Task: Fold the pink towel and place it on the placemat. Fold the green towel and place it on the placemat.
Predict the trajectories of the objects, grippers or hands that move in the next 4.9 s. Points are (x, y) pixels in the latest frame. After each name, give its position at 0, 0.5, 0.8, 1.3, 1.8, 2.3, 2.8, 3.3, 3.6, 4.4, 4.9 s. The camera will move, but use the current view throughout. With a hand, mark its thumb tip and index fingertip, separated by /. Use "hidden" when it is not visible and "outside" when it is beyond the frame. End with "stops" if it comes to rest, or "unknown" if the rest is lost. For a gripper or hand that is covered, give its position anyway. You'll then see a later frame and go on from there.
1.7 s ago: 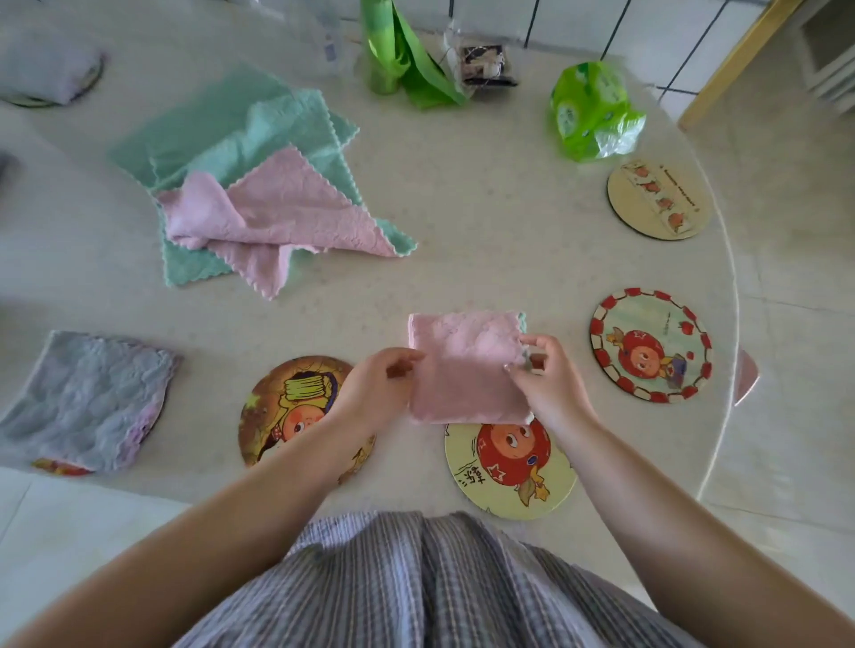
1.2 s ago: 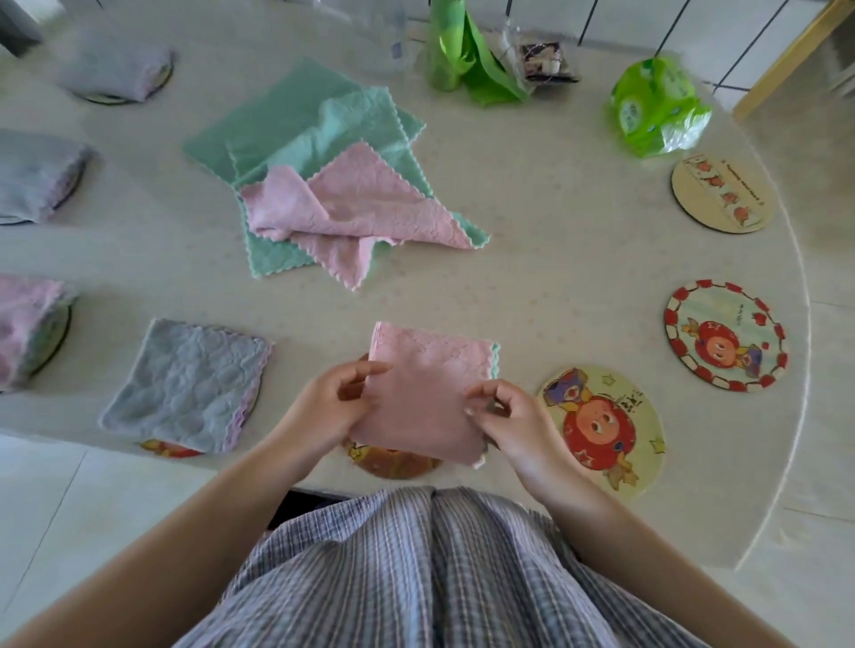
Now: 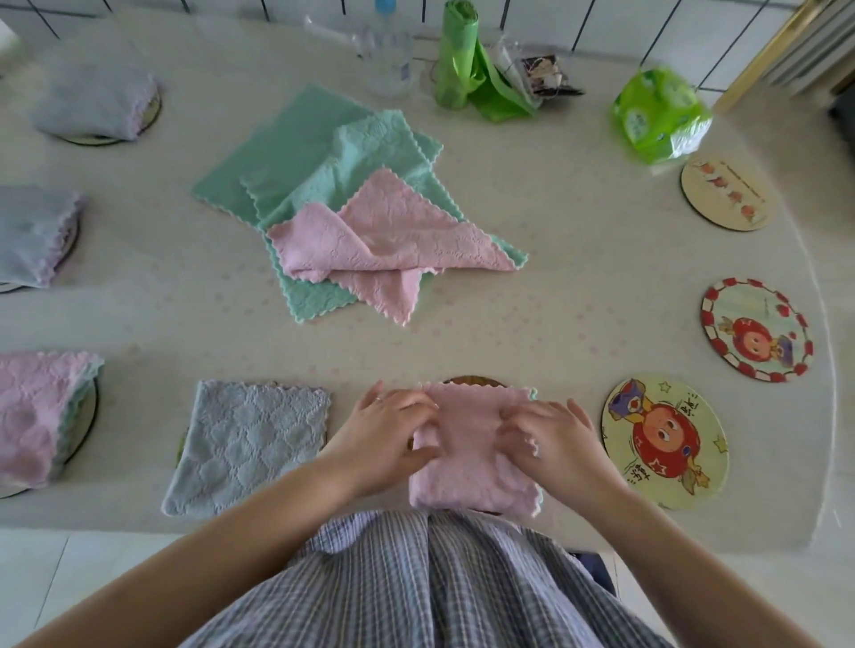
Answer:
pink and green towel: (387, 243) (387, 243) (383, 236) (380, 215) (448, 194) (612, 203) (797, 123) (660, 343) (654, 338) (608, 323) (614, 319)
left hand: (445, 447)/(445, 412) (431, 336)/(433, 295) (424, 312)/(414, 277) (385, 248)/(393, 239) (337, 107)/(361, 82) (488, 79)/(505, 55) (757, 65)/(828, 35) (593, 369)/(593, 372) (572, 336)/(569, 337) (539, 290)/(537, 283) (543, 285)/(535, 280)
right hand: (499, 440)/(493, 440) (455, 309)/(445, 291) (454, 294)/(441, 272) (435, 251)/(429, 248) (577, 161)/(553, 137) (835, 87)/(815, 92) outside (780, 370)/(771, 371) (768, 331)/(772, 348) (680, 265)/(674, 260) (685, 263)/(686, 257)

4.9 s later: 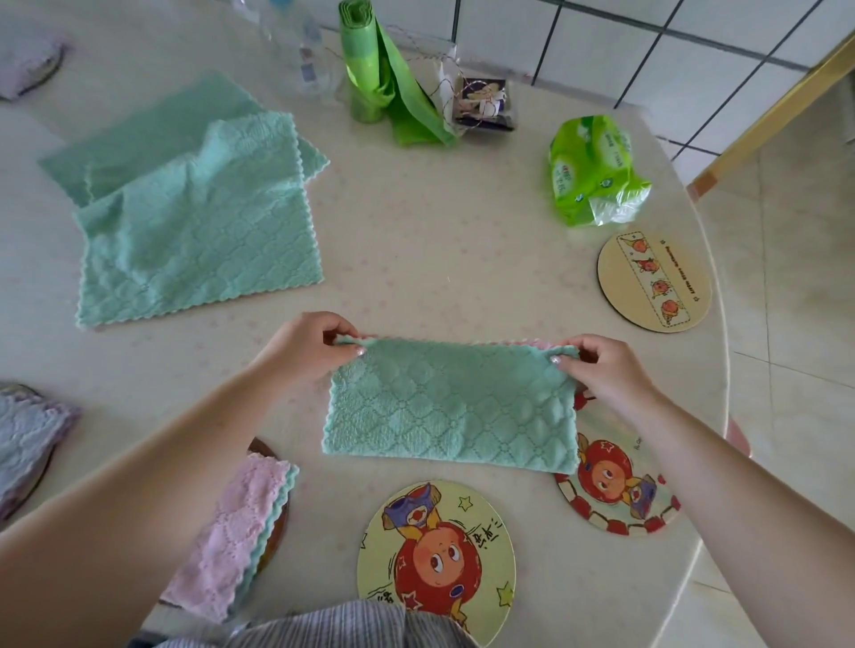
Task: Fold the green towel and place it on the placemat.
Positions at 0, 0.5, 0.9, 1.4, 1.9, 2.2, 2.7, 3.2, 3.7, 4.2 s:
pink and green towel: (452, 404) (451, 398) (451, 396) (451, 394) (456, 393) (448, 393) (446, 398) (452, 479) (443, 521) (435, 534)
left hand: (364, 347)/(361, 338) (357, 335)/(354, 329) (359, 328)/(350, 326) (435, 418)/(433, 381) (406, 404)/(395, 341) (449, 462)/(456, 451) (445, 449)/(448, 450) (371, 457)/(384, 443) (389, 538)/(412, 494) (368, 539)/(383, 526)
right hand: (551, 358)/(550, 352) (558, 349)/(558, 345) (561, 342)/(563, 340) (450, 419)/(450, 377) (533, 418)/(542, 373) (474, 332)/(460, 332) (470, 346)/(471, 341) (497, 413)/(500, 399) (507, 544)/(477, 519) (503, 564)/(480, 551)

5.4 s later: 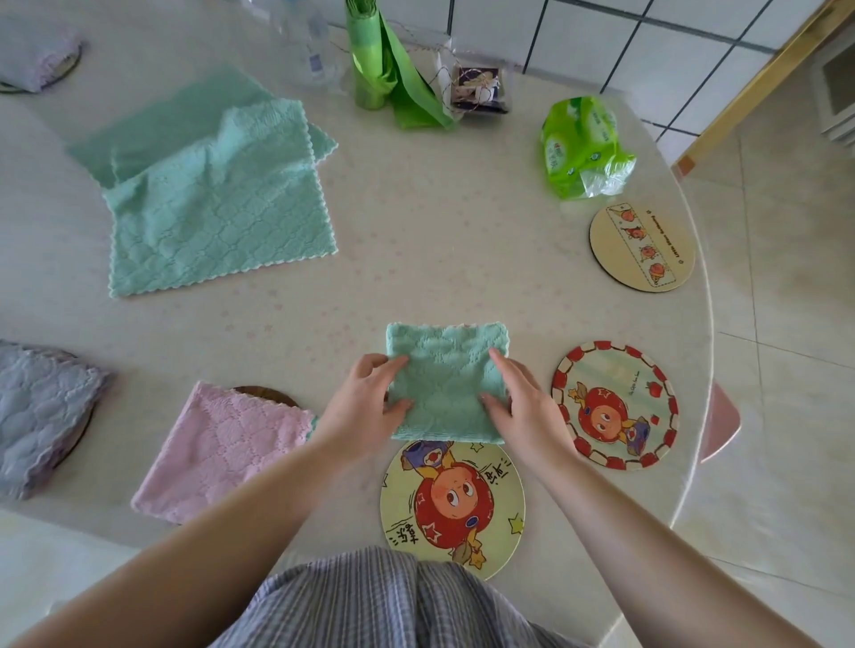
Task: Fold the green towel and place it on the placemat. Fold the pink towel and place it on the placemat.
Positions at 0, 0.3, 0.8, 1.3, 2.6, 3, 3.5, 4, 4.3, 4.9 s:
pink and green towel: (448, 381) (447, 380) (447, 383) (459, 406) (453, 501) (451, 484) stops
pink and green towel: (223, 204) (223, 204) (223, 204) (223, 204) (223, 204) (223, 204) (223, 204) (218, 197) (209, 183) (164, 100)
left hand: (411, 396)/(403, 349) (438, 405)/(438, 358) (389, 385)/(369, 343) (403, 407)/(397, 388) (418, 505)/(427, 474) (194, 346)/(206, 336) (148, 313)/(157, 279) (119, 275)/(144, 261) (95, 240)/(113, 230) outside
right hand: (482, 393)/(492, 342) (458, 397)/(461, 348) (502, 390)/(519, 359) (503, 424)/(519, 396) (482, 527)/(484, 494) (345, 364)/(345, 342) (290, 289)/(300, 264) (307, 273)/(304, 248) (308, 243)/(304, 226) (271, 55)/(248, 16)

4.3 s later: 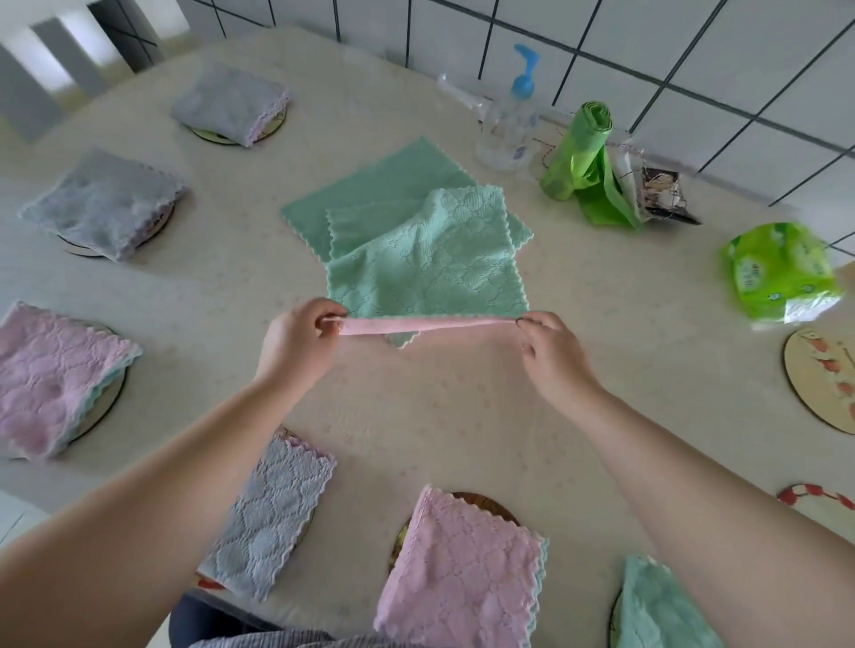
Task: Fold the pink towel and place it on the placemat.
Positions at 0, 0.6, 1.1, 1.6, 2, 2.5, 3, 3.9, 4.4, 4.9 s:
pink and green towel: (427, 267) (512, 235) (598, 426) (776, 338) (633, 456) (606, 428) (594, 412) (609, 411) (594, 411) (576, 396)
left hand: (331, 318)/(343, 308) (356, 150)/(371, 131) (508, 314)/(531, 314) (680, 296)/(737, 288) (501, 467)/(527, 475) (526, 368)/(526, 365) (523, 332)/(511, 333) (517, 419)/(515, 417) (588, 464)/(591, 458) (523, 381)/(527, 379)
right hand: (528, 344)/(516, 321) (710, 244)/(702, 207) (831, 404)/(835, 418) outside (778, 552)/(767, 555) (741, 441)/(731, 439) (712, 395)/(710, 407) (681, 476)/(688, 478) (619, 367)/(612, 362) (622, 384)/(637, 392)

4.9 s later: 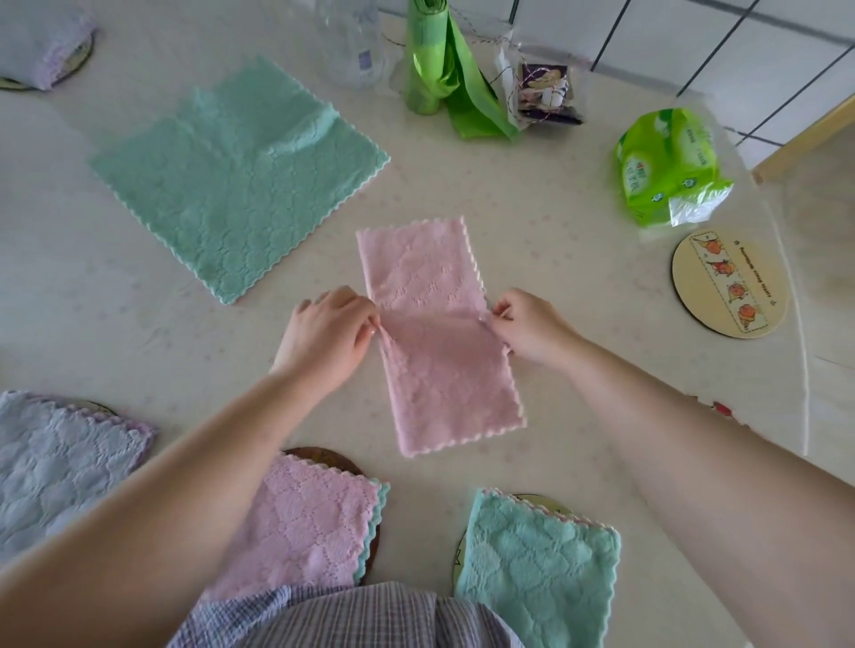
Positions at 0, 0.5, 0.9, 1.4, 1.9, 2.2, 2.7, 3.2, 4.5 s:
pink and green towel: (438, 334) (436, 334) (437, 356) (444, 332) (441, 331) (437, 339) stops
left hand: (366, 324)/(373, 321) (372, 387)/(396, 367) (374, 390)/(391, 386) (379, 332)/(387, 323) (385, 340)/(406, 312) (393, 354)/(399, 311) (395, 291)/(389, 257) (386, 267)/(378, 273) (425, 356)/(409, 292)
right hand: (482, 315)/(496, 321) (507, 362)/(468, 346) (494, 400)/(473, 386) (500, 359)/(493, 368) (480, 333)/(481, 353) (478, 339)/(488, 335) (478, 312)/(482, 327) (488, 294)/(482, 300) (444, 355)/(456, 297)

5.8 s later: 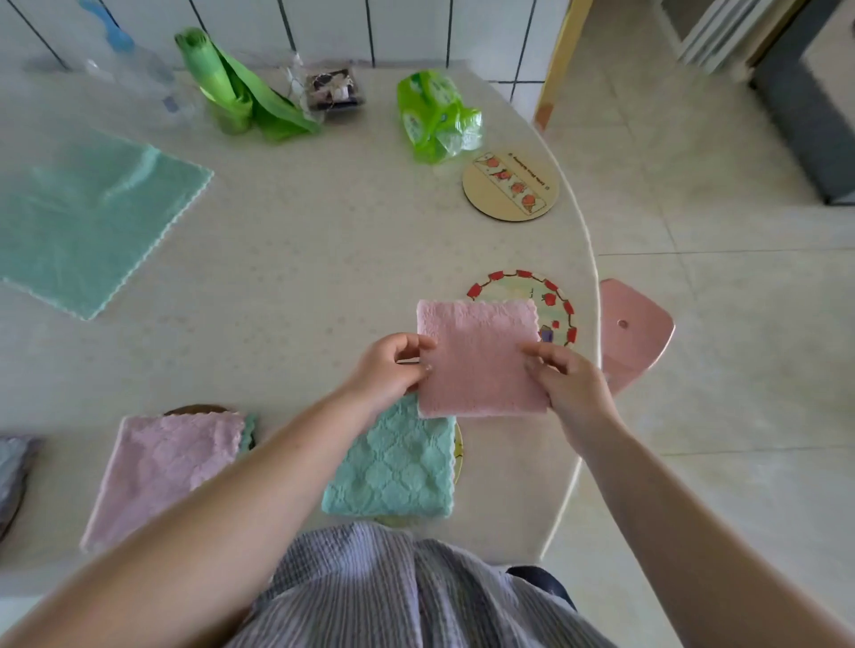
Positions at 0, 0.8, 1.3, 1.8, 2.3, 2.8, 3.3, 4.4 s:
pink and green towel: (481, 358) (515, 330) (514, 330) (543, 315) stops
pink and green towel: (83, 218) (83, 218) (83, 218) (83, 218) (83, 218) (83, 218) (93, 220) (125, 206)
left hand: (425, 367)/(436, 348) (483, 332)/(490, 301) (510, 341)/(497, 293) (330, 319)/(338, 311) (93, 300)/(109, 297) (132, 283)/(128, 270) (57, 235)/(68, 232) outside
right hand: (526, 360)/(516, 348) (569, 334)/(561, 302) (563, 332)/(555, 299) (425, 302)/(415, 289) (203, 288)/(198, 274) (176, 245)/(163, 231) (133, 208)/(141, 208) (147, 70)/(154, 78)

